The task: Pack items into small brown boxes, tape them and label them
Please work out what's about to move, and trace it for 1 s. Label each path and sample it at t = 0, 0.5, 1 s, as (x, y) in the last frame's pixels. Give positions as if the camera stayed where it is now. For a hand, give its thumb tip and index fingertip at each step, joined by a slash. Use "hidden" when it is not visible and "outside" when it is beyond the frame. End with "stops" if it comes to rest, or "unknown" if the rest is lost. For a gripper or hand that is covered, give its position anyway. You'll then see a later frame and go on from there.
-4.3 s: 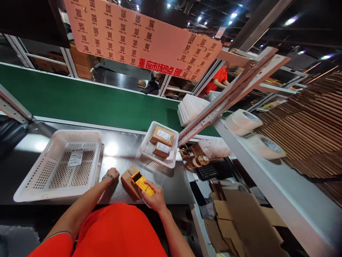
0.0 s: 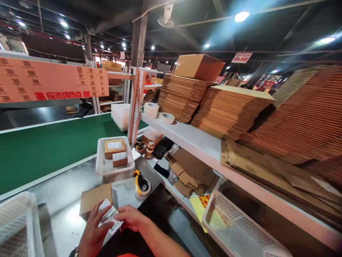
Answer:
white shipping label: (110, 218) (151, 209) (161, 220)
left hand: (106, 222)/(112, 223) (158, 220)/(153, 224) (167, 230)/(165, 233)
right hand: (113, 214)/(114, 219) (161, 218)/(155, 223) (178, 237)/(171, 238)

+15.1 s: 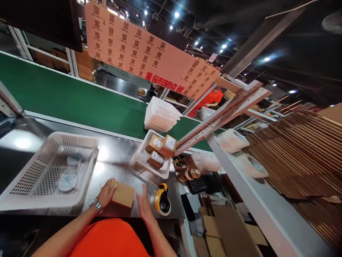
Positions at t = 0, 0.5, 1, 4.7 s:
yellow tape dispenser: (162, 201) (159, 195) (130, 189) (146, 186)
small brown folding box: (123, 195) (120, 197) (115, 199) (58, 179)
left hand: (116, 185)/(116, 181) (122, 186)/(122, 181) (122, 183)/(123, 181) (79, 176)/(74, 172)
right hand: (143, 194)/(147, 187) (155, 199)/(157, 191) (138, 184)/(133, 183) (110, 172)/(110, 166)

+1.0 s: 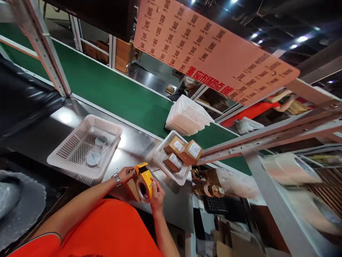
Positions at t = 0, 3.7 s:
yellow tape dispenser: (144, 183) (159, 185)
small brown folding box: (134, 187) (96, 154)
left hand: (138, 175)/(139, 173) (103, 156)/(99, 152)
right hand: (154, 181)/(148, 178) (130, 161)/(130, 155)

